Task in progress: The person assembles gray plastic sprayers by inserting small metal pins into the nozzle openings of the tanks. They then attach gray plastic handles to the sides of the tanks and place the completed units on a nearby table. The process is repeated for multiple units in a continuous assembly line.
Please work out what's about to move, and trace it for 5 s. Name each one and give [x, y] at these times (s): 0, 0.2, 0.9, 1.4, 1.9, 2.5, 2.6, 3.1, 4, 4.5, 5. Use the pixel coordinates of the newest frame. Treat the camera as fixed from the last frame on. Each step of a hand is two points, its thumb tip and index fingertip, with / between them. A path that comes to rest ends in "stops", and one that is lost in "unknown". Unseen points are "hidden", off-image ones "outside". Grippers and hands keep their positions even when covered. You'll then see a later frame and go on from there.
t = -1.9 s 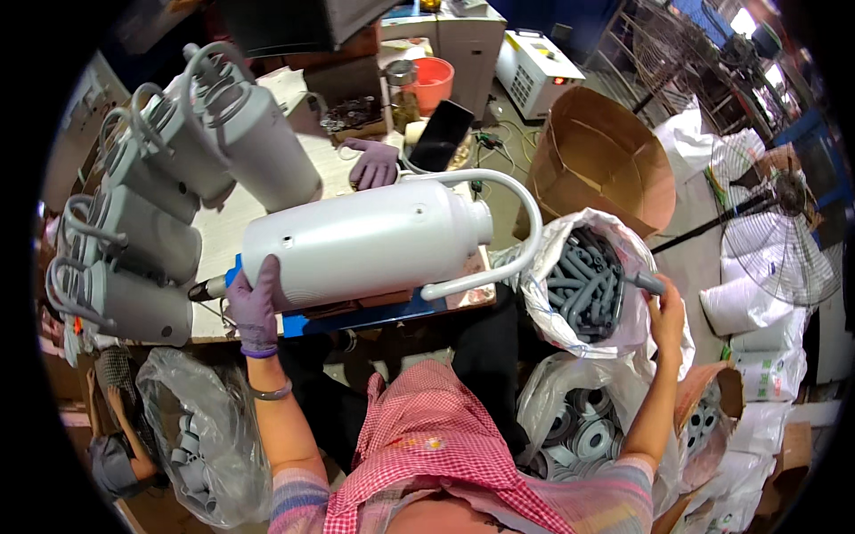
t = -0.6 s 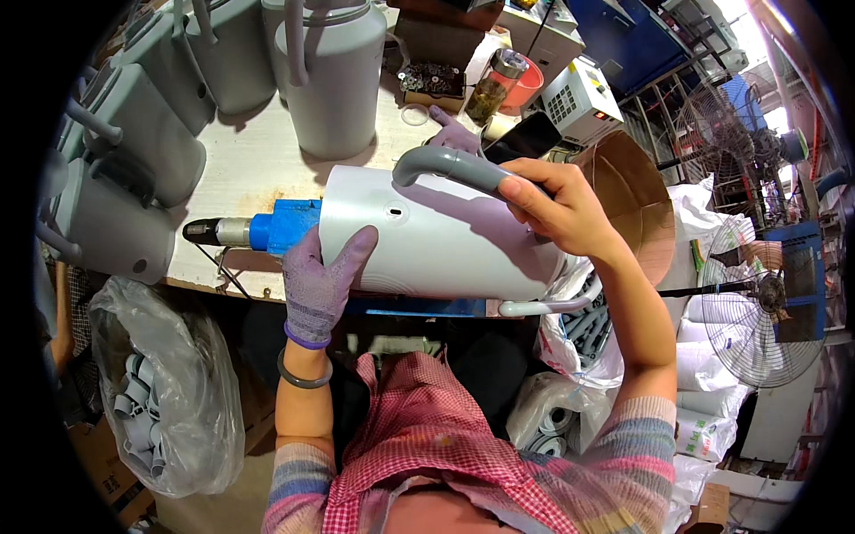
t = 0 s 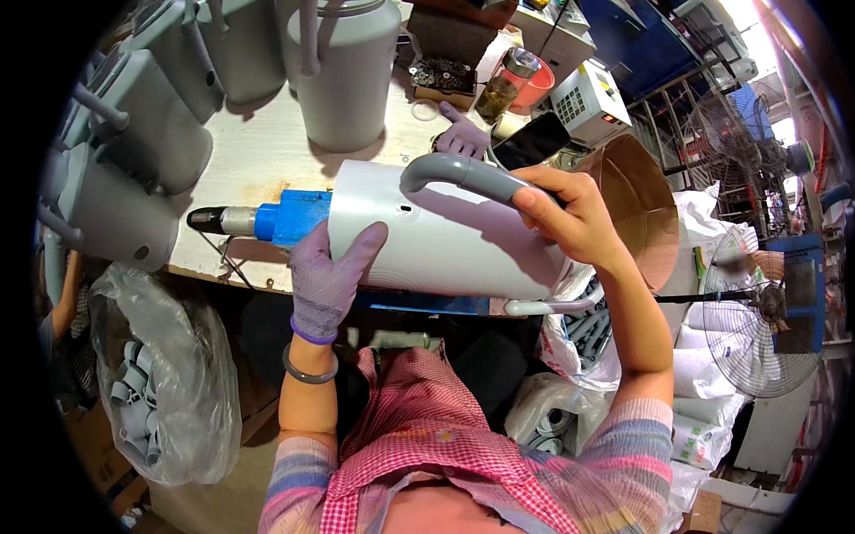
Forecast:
gray plastic tank: [444, 234] [445, 239] [572, 284] [577, 295] [578, 292] [582, 286] [582, 285] [574, 293] [578, 291] [586, 278] [564, 252]
dark gray plastic handle: [474, 176] [475, 176] [646, 244] [636, 274] [634, 279] [630, 278] [630, 276] [626, 280] [627, 284] [633, 262] [586, 216]
left hand: [379, 228]/[371, 217] [383, 228]/[371, 212] [393, 246]/[387, 236] [364, 250]/[361, 241] [482, 242]/[485, 207] [531, 237]/[552, 214] [528, 237]/[547, 212] [440, 266]/[451, 226] [531, 242]/[538, 223] [535, 252]/[533, 208] [498, 229]/[493, 233]
right hand: [515, 196]/[505, 193] [509, 193]/[504, 191] [643, 253]/[642, 247] [636, 281]/[635, 274] [632, 289]/[634, 279] [627, 286]/[630, 276] [626, 286]/[629, 275] [628, 290]/[630, 281] [626, 292]/[628, 286] [637, 270]/[636, 269] [588, 229]/[598, 218]

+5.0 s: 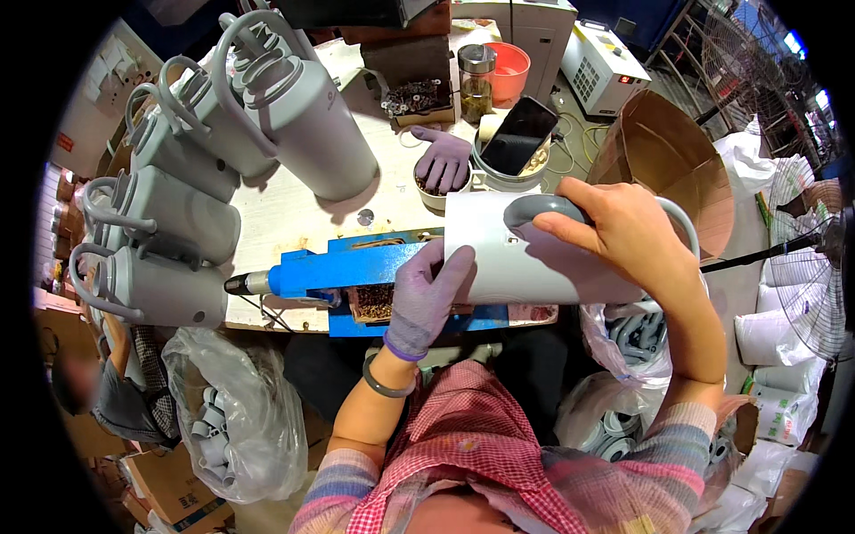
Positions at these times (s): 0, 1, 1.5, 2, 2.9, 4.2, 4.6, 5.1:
gray plastic tank: [541, 254] [540, 263] [551, 259] [528, 245] [473, 389] [386, 394] [418, 444] [331, 413]
dark gray plastic handle: [550, 208] [563, 240] [572, 234] [553, 212] [492, 276] [311, 332] [368, 368] [221, 359]
round gray plastic base cap: hidden hidden hidden hidden hidden [513, 343] [553, 410] [487, 334]
left hand: [464, 247]/[471, 249] [481, 253]/[480, 257] [482, 260]/[488, 249] [478, 239]/[486, 252] [387, 342]/[379, 322] [286, 421]/[293, 408] [305, 435]/[315, 423] [206, 455]/[207, 436]
right hand: [548, 225]/[574, 204] [538, 240]/[580, 233] [535, 239]/[584, 232] [534, 229]/[575, 220] [602, 463]/[599, 474] [473, 467]/[497, 419] [507, 525]/[502, 510] [496, 443]/[467, 405]

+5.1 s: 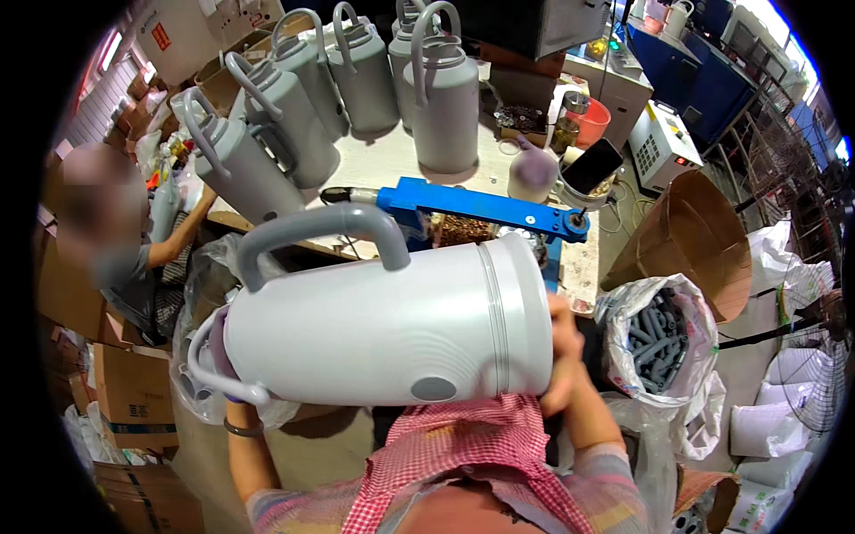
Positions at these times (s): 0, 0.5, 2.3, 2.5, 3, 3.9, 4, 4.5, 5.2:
gray plastic tank: [381, 327] [390, 321] [238, 188] [229, 197] stops
gray plastic tank: [445, 109] [445, 109] [446, 114] [442, 103] [508, 107] [502, 95] [495, 88] [510, 288] [604, 393]
gray plastic tank: [294, 127] [294, 127] [294, 127] [294, 127] [257, 118] [264, 123] [272, 132] stops
dark gray plastic handle: [321, 220] [336, 230] [259, 146] [254, 153] stops
round gray plastic base cap: [529, 315] [506, 290] [277, 228] [271, 232] stops
left hand: [221, 328]/[230, 314] [259, 343]/[262, 333] [204, 124]/[194, 129] [166, 156]/[156, 156] [319, 163]/[300, 150] [311, 141]/[289, 124] [299, 144]/[296, 131] [366, 278]/[372, 255] [474, 258]/[477, 232]
right hand: [555, 347]/[536, 310] [537, 372]/[507, 306] [438, 10]/[439, 21] outside outside [693, 3]/[662, 5] [713, 16]/[693, 36] [690, 344]/[701, 233] [664, 444]/[694, 404]

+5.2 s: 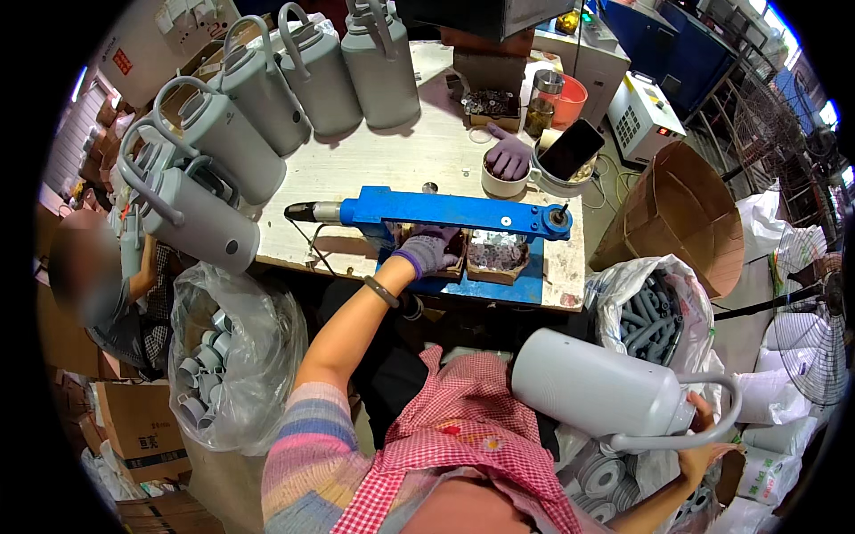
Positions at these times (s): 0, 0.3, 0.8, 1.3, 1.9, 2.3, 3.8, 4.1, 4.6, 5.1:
gray plastic tank: [601, 387] [571, 375] [595, 356] [657, 349] [640, 330] [636, 327] [512, 215] [502, 217] [482, 234] [477, 229]
left hand: [457, 260]/[458, 231] [445, 250]/[447, 242] [496, 237]/[499, 226] [567, 213]/[567, 203] [563, 219]/[564, 197] [502, 239]/[509, 215] [416, 220]/[420, 232] [400, 234]/[404, 229] [384, 227]/[388, 221] [376, 219]/[382, 211]
right hand: [663, 443]/[694, 398] [649, 397]/[662, 345] [696, 369]/[699, 347] [728, 395]/[728, 373] [725, 381]/[724, 354] [725, 383]/[724, 351] [622, 240]/[609, 212] [612, 240]/[600, 213] [659, 300]/[662, 299] [671, 333]/[666, 342]

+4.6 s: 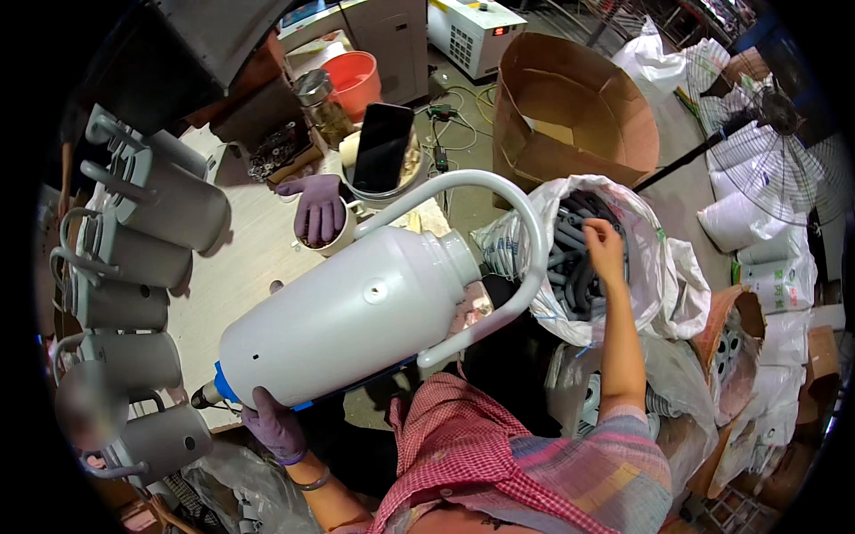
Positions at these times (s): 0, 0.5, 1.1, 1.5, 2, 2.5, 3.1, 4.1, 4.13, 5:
gray plastic tank: [341, 314] [335, 306] [327, 301] [342, 304] [327, 324] [318, 328] [320, 325] [306, 354] [308, 351] [515, 307]
dark gray plastic handle: hidden [597, 272] [652, 286] [627, 278] [259, 212] [253, 271] [260, 279] [248, 318] [249, 314] [583, 245]
left hand: [251, 391]/[254, 370] [241, 385]/[244, 362] [244, 380]/[236, 357] [250, 372]/[251, 353] [261, 369]/[264, 354] [269, 366]/[272, 353] [279, 366]/[276, 355] [276, 384]/[271, 366] [272, 386]/[264, 366] [308, 356]/[303, 351]
right hand: [579, 235]/[582, 229] [610, 261]/[609, 269] [647, 310]/[658, 288] [637, 288]/[639, 272] [300, 213]/[293, 206] [263, 266]/[270, 252] [270, 273]/[283, 269] [257, 332]/[262, 288] [259, 330]/[259, 284] [596, 261]/[593, 244]

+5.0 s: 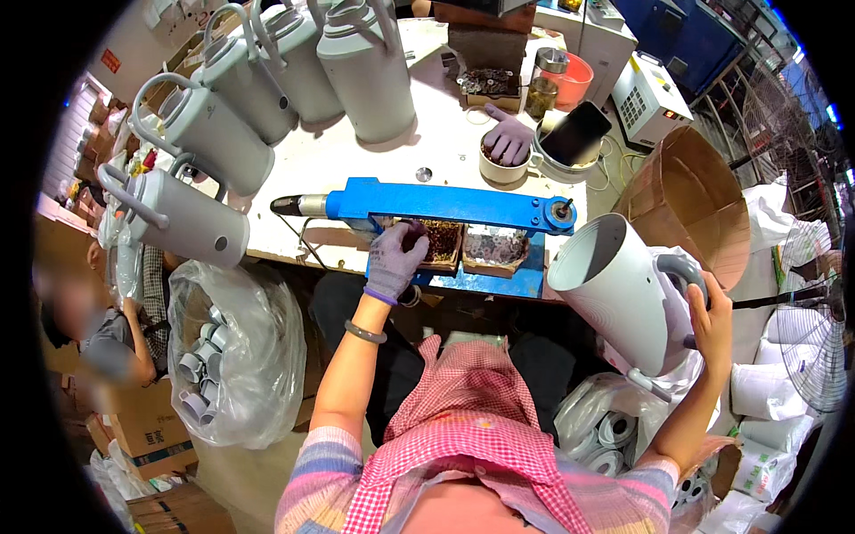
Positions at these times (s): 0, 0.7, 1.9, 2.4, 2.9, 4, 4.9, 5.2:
gray plastic tank: [617, 294] [619, 287] [617, 291] [612, 300] [615, 298] [612, 295] [631, 281] [625, 225]
dark gray plastic handle: [685, 271] [676, 283] [677, 290] [669, 295] [667, 294] [667, 293] [682, 271] [645, 185]
left hand: [424, 237]/[418, 233] [554, 205]/[554, 189] [488, 255]/[487, 243] [478, 254]/[479, 243] [489, 214]/[485, 202] [447, 227]/[455, 210] [557, 214]/[574, 191] [530, 207]/[520, 166]
right hand: [691, 284]/[690, 276] [677, 299]/[681, 289] [676, 304]/[678, 305] [670, 312]/[673, 310] [670, 309]/[671, 310] [670, 309]/[672, 311] [691, 279]/[693, 294] [654, 188]/[664, 205]

